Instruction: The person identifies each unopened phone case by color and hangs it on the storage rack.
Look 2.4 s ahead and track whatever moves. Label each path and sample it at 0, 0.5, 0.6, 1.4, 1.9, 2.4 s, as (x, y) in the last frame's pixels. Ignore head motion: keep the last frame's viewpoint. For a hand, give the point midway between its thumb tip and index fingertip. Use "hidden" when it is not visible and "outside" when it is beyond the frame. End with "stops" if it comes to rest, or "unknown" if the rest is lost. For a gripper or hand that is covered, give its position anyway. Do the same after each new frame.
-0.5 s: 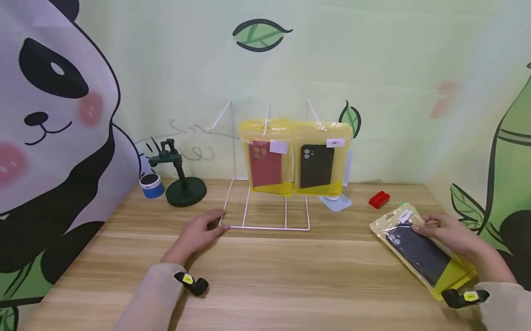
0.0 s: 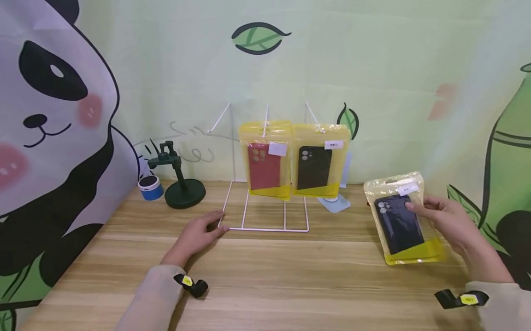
black phone case in yellow bag: (402, 220) (386, 189) (376, 182) (332, 172) (330, 174) (323, 170)
right hand: (392, 201) (383, 170) (374, 164) (330, 151) (328, 154) (326, 155)

